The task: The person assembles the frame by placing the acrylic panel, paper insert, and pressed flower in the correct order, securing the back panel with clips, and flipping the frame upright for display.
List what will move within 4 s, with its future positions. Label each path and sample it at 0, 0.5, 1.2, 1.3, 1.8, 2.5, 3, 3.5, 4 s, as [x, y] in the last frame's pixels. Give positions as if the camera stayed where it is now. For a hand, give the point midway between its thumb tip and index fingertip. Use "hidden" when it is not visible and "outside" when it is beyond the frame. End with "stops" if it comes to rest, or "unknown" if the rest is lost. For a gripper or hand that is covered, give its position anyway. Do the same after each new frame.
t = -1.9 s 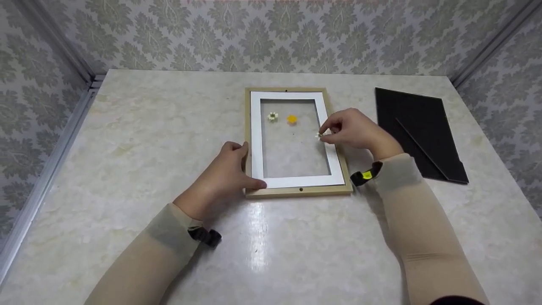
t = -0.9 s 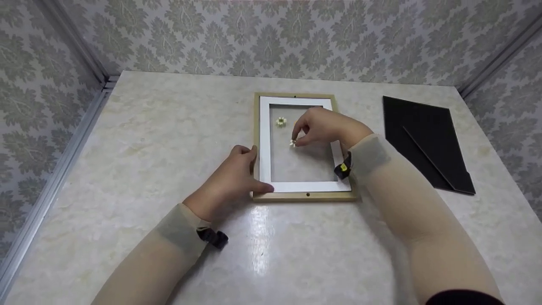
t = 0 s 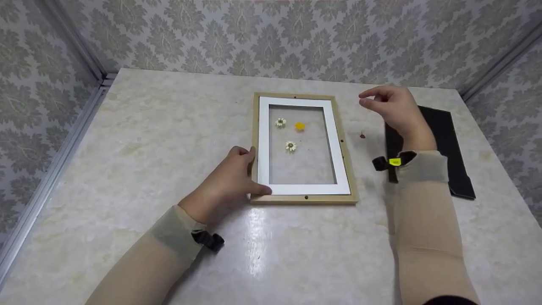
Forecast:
small red pressed flower: [362, 136] [362, 136] [362, 135] [361, 136] [362, 134] [354, 125] [318, 139] [312, 147] [312, 147]
right hand: [354, 99] [360, 119] [356, 133] [356, 134] [360, 134] [352, 126] [319, 140] [312, 148] [333, 153]

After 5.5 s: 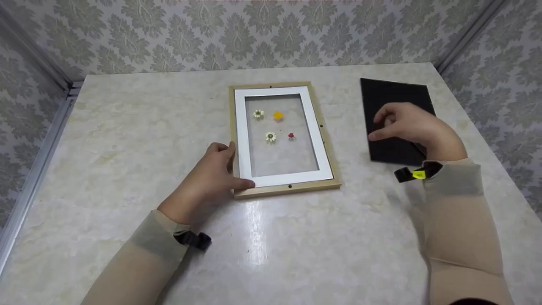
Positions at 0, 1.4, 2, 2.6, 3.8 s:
black back panel with stand: [402, 122] [400, 121] [376, 113] [377, 111] [370, 86]
right hand: [365, 130] [420, 139] [407, 107] [404, 105] [405, 78]

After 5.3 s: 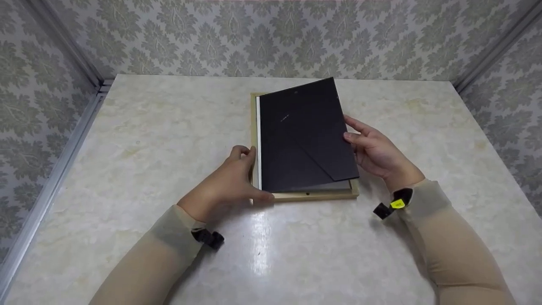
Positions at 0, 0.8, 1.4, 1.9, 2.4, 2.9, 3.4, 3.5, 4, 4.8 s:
black back panel with stand: [305, 137] [300, 141] [299, 141] [299, 141] [299, 141] [299, 141] [299, 141] [299, 141] [299, 141] [298, 148]
left hand: [259, 169] [259, 168] [259, 169] [251, 150] [252, 154] [253, 156] [252, 151] [254, 150] [261, 141] [252, 165]
right hand: [337, 123] [329, 139] [327, 145] [327, 145] [328, 145] [327, 145] [327, 144] [327, 144] [327, 145] [331, 147]

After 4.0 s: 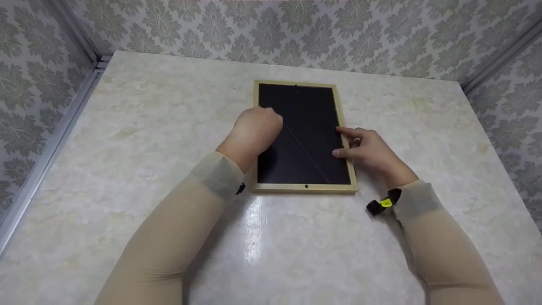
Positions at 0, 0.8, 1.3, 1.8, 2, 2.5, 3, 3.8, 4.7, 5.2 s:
black back panel with stand: [301, 133] [299, 139] [291, 171] [284, 176] stops
wooden picture frame: [301, 136] [299, 142] [291, 172] [284, 178] stops
left hand: [261, 130] [252, 154] [241, 176] [228, 135] [232, 138] [235, 139] [236, 139] [238, 148] [234, 162] [235, 162]
right hand: [329, 138] [332, 141] [327, 170] [321, 176] [322, 176] [322, 175] [322, 175] [322, 175] [330, 183] [328, 182]

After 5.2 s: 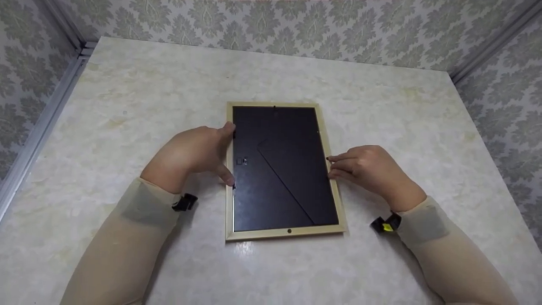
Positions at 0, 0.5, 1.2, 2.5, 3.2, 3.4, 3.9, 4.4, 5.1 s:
right hand: [324, 170] [329, 176] [325, 172] [275, 124] [271, 119] [271, 119] [286, 137] [292, 178] [289, 175]

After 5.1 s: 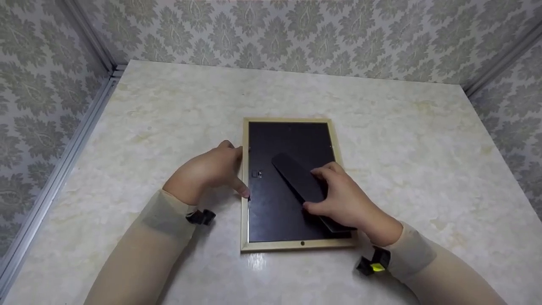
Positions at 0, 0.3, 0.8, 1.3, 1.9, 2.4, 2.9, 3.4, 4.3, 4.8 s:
black back panel with stand: [294, 178] [296, 178] [309, 156] [322, 134] [303, 119] [297, 99] [297, 81] [295, 77] [289, 79] [287, 91]
wooden picture frame: [294, 180] [296, 181] [309, 158] [322, 134] [303, 119] [297, 99] [296, 80] [293, 72] [287, 72] [287, 82]
left hand: [247, 172] [249, 173] [258, 152] [268, 152] [256, 142] [244, 126] [241, 119] [237, 115] [228, 113] [229, 117]
right hand: [302, 187] [304, 183] [320, 165] [333, 151] [339, 146] [345, 141] [346, 140] [343, 143] [330, 153] [324, 159]

